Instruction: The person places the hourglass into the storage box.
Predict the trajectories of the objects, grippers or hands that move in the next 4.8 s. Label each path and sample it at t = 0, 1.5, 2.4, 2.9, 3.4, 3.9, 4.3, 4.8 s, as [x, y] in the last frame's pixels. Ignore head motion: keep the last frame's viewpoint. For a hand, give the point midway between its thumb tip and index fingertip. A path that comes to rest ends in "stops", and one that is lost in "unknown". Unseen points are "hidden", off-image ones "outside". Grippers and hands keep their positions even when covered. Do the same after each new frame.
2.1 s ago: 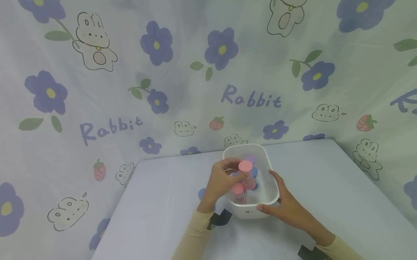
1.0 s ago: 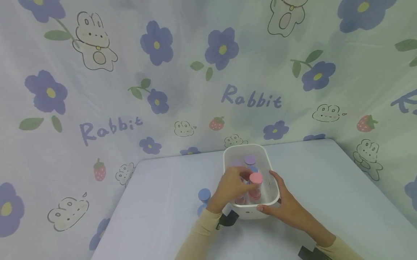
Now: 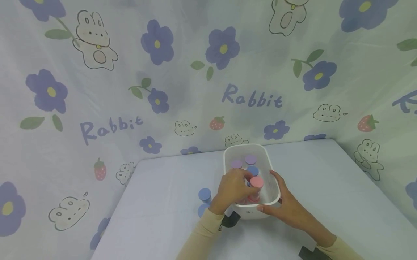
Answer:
blue hourglass: [202, 211] [202, 211] [202, 211] [202, 211] [202, 211] [211, 218] [212, 216] [217, 211]
left hand: [250, 187] [247, 187] [211, 178] [191, 195] [197, 207] [200, 214] [201, 214] [203, 209]

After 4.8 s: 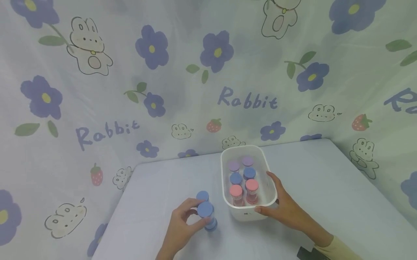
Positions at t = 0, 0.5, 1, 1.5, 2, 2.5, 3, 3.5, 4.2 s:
blue hourglass: [208, 215] [207, 210] [210, 201] [214, 191] [224, 186] [233, 188] [238, 191] [240, 194] [241, 196]
left hand: [200, 211] [200, 204] [202, 194] [206, 184] [217, 180] [226, 182] [232, 186] [234, 190] [236, 195]

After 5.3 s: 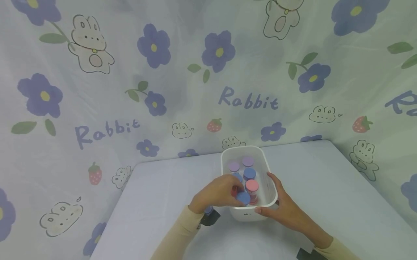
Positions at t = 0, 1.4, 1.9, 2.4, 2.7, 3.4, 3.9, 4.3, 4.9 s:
left hand: [238, 201] [236, 203] [234, 192] [208, 174] [196, 173] [192, 189] [196, 193] [198, 196] [198, 198]

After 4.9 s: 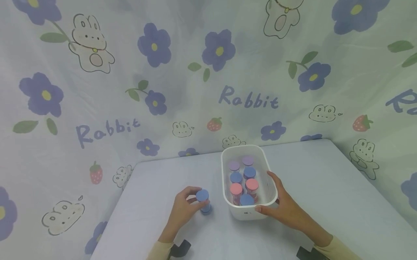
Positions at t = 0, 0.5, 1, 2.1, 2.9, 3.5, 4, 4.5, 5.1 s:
blue hourglass: [204, 201] [202, 196] [208, 192] [235, 181] [258, 185] [261, 189] [261, 192] [261, 193] [262, 196]
left hand: [198, 197] [197, 190] [201, 186] [229, 173] [253, 180] [258, 186] [259, 188] [260, 193] [259, 196]

